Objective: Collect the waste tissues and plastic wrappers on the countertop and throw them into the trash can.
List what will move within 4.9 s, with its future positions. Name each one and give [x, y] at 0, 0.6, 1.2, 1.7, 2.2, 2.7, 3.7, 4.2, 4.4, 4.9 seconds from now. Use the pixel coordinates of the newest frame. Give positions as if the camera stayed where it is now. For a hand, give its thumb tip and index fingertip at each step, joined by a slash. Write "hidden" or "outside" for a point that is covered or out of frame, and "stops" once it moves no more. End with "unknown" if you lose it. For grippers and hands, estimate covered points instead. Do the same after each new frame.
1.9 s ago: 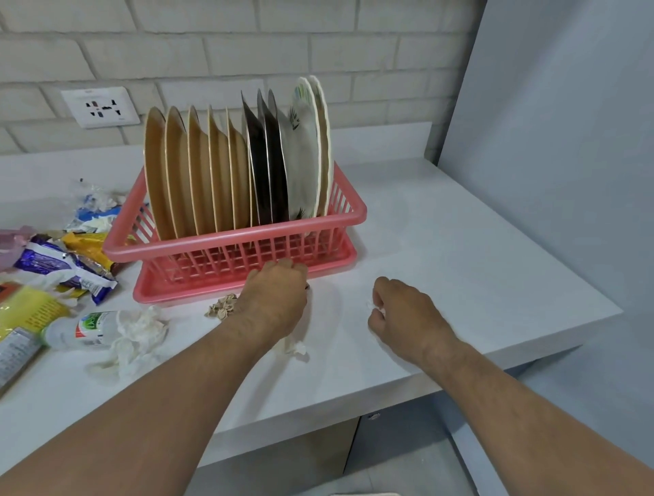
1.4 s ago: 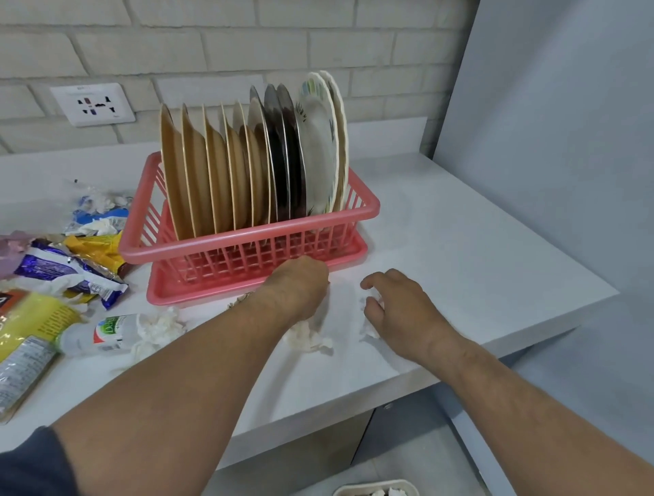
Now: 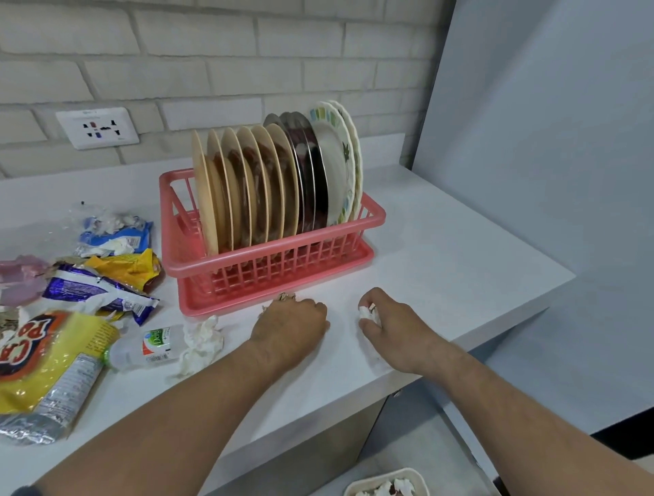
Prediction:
small white tissue wad: [367, 314] [409, 289] [459, 338] [476, 490] outside outside hidden hidden hidden hidden
stained off-white tissue: hidden [353, 288] [379, 385] [402, 469] hidden hidden hidden hidden hidden hidden
left hand: [321, 316]/[312, 313] [374, 276]/[359, 282] [397, 305]/[383, 335] [432, 467]/[419, 477] outside outside/[380, 487] [433, 493]/[415, 472] [424, 457]/[397, 415] [370, 438]/[354, 403] [312, 345]/[305, 333]
right hand: [363, 314]/[361, 312] [400, 293]/[397, 296] [440, 343]/[442, 346] [463, 495]/[466, 495] outside outside [440, 468]/[429, 449] [448, 416]/[433, 405] [415, 398]/[401, 380] [340, 335]/[330, 321]

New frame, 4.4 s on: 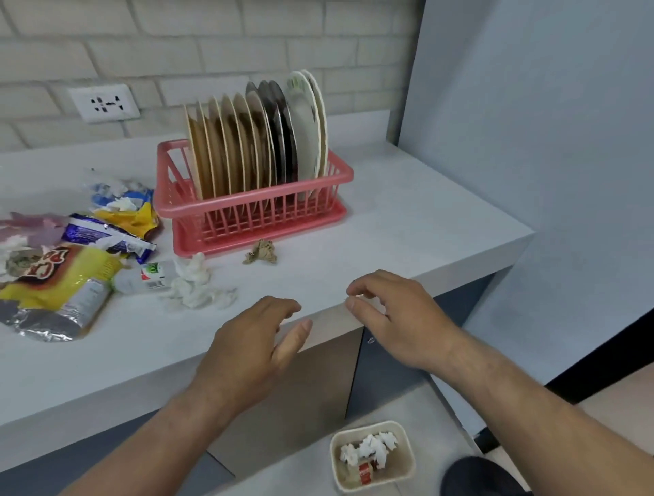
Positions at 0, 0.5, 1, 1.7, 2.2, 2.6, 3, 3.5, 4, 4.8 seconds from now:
small crumpled brown tissue: [261, 253] [261, 253] [248, 255] [246, 249] hidden hidden hidden hidden hidden hidden
large crumpled white tissue: [194, 283] [194, 283] [194, 283] [194, 283] [194, 283] [213, 274] [224, 270] [238, 265] [252, 259] hidden
small white plastic bottle with green cap: [145, 276] [145, 276] [145, 276] [145, 276] [145, 276] [145, 276] [145, 276] [145, 276] [163, 275] [195, 274]
left hand: [308, 322]/[304, 306] [274, 266]/[271, 261] [198, 236]/[207, 230] [159, 245]/[169, 240] [157, 250]/[170, 245] [168, 246]/[179, 239] [208, 269]/[202, 249] [210, 273]/[212, 278] [172, 258]/[171, 244] [206, 277]/[202, 256]
right hand: [349, 297]/[343, 290] [301, 264]/[296, 256] [258, 261]/[248, 250] [239, 252]/[244, 257] [205, 299]/[217, 300] [253, 271]/[241, 272] [256, 264]/[266, 260] [256, 254]/[250, 252] [250, 265]/[236, 266] [254, 242]/[258, 256]

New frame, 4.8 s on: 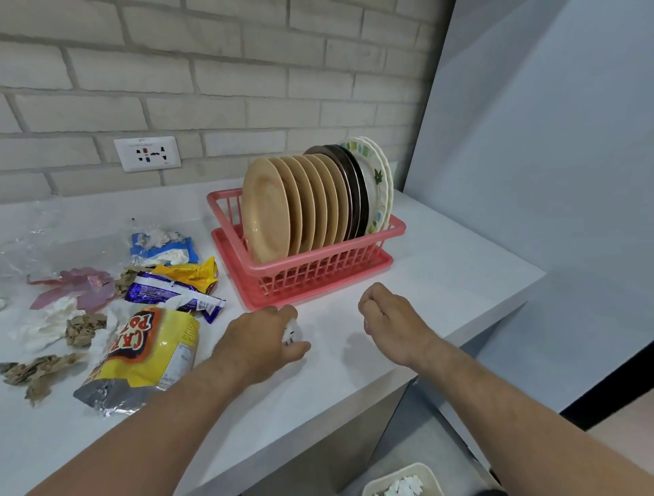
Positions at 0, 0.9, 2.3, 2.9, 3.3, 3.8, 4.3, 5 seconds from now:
large crumpled white tissue: hidden [490, 462] [403, 495] hidden hidden hidden hidden hidden
small white plastic bottle with green cap: [290, 332] [470, 462] hidden [463, 489] [463, 489] hidden hidden hidden
left hand: [312, 337]/[295, 314] [480, 468]/[458, 446] [401, 488]/[396, 491] [437, 460]/[425, 452] [492, 406]/[466, 389] [513, 326]/[482, 303] [384, 279]/[373, 264] [276, 290]/[277, 278]
right hand: [368, 302]/[367, 314] [499, 459]/[500, 469] outside/[408, 479] [454, 458]/[445, 451] [501, 388]/[489, 380] [536, 317]/[513, 304] [435, 269]/[425, 259] [318, 295]/[316, 286]

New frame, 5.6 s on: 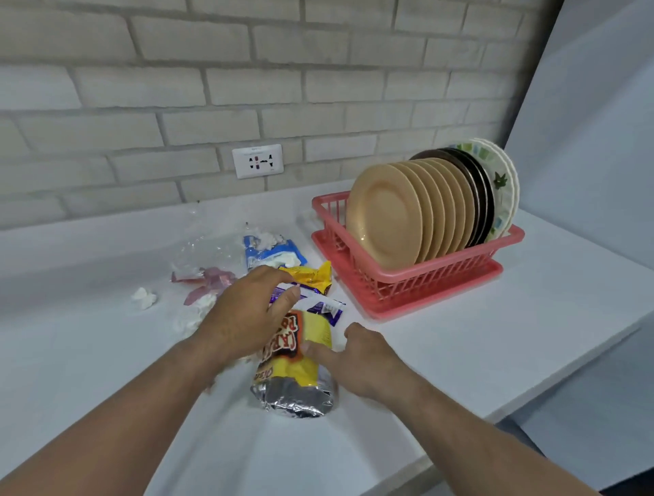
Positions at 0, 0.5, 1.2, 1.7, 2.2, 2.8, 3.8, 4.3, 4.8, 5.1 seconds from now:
yellow and silver popcorn bag: [296, 360] [320, 379] [376, 308] [379, 317] [340, 310] [378, 307] [428, 293] [581, 322] [611, 400] [653, 425]
purple and white wrapper: [312, 302] [312, 302] [312, 302] [312, 302] [307, 301] [350, 318] [430, 339] [617, 370] [625, 432] [635, 432]
soft white tissue piece: [312, 307] [312, 307] [314, 321] [298, 322] [280, 323] [277, 317] [349, 300] [473, 329] [515, 371] [560, 425]
left hand: [296, 287]/[295, 277] [273, 287]/[274, 281] [313, 326]/[310, 298] [297, 298]/[310, 281] [263, 303]/[271, 313] [281, 310]/[268, 303] [359, 292]/[336, 314] [485, 323]/[488, 318] [528, 362]/[526, 363] [573, 420]/[573, 425]
right hand: [300, 343]/[340, 344] [333, 366]/[330, 360] [352, 331]/[369, 305] [400, 333]/[390, 324] [332, 318]/[341, 308] [383, 319]/[380, 310] [439, 309]/[430, 304] [549, 367]/[555, 316] [615, 428]/[601, 393] [635, 428]/[643, 412]

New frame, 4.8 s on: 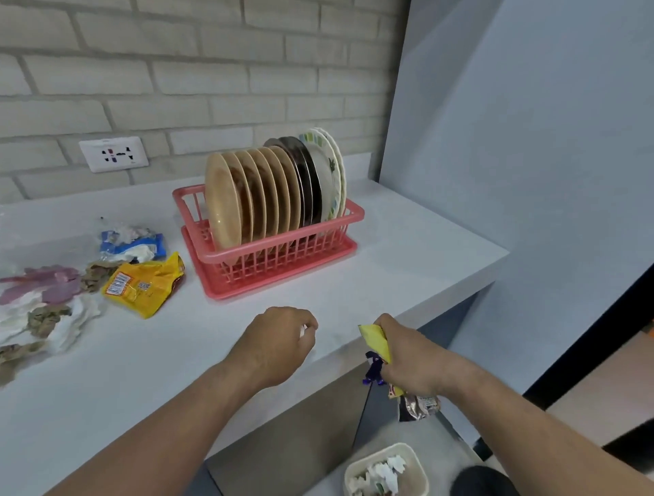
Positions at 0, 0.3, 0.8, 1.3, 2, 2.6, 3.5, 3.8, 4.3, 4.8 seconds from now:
yellow and silver popcorn bag: [378, 346] [423, 363] [479, 404] [436, 484] [394, 481] [387, 492] [409, 483] [409, 483] hidden hidden
purple and white wrapper: [374, 369] [400, 370] [469, 420] [432, 445] [390, 459] [398, 464] [424, 462] [424, 462] hidden hidden
soft white tissue piece: [304, 330] [349, 374] [417, 422] [397, 452] [380, 476] hidden hidden hidden hidden hidden
left hand: [309, 321]/[318, 323] [357, 368]/[363, 373] [426, 421]/[420, 422] [408, 472]/[399, 472] [383, 484]/[376, 472] [378, 480]/[374, 475] [430, 381]/[417, 373] [415, 336]/[403, 326] [384, 278]/[372, 265] [352, 248]/[350, 242]
right hand: [381, 369]/[375, 341] [412, 369]/[419, 354] [460, 402]/[464, 390] [430, 467]/[433, 461] [389, 477]/[392, 472] outside/[390, 479] [435, 380]/[428, 359] [431, 347]/[425, 322] [413, 287]/[408, 266] [378, 258]/[379, 241]

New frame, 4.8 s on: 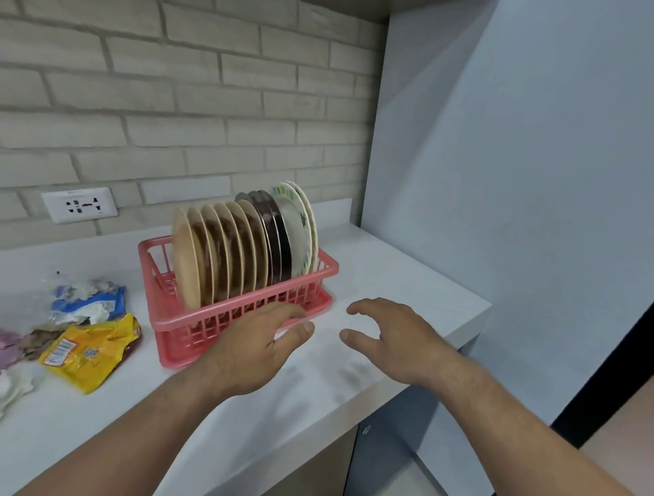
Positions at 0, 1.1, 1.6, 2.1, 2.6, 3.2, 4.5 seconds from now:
long white tissue: [12, 389] [12, 389] [24, 401] [75, 359] hidden hidden hidden
left hand: [311, 322]/[313, 311] outside outside outside outside outside [113, 336]/[94, 350]
right hand: [341, 330]/[345, 307] outside outside/[11, 408] [60, 374]/[60, 374] outside outside [135, 368]/[144, 390]

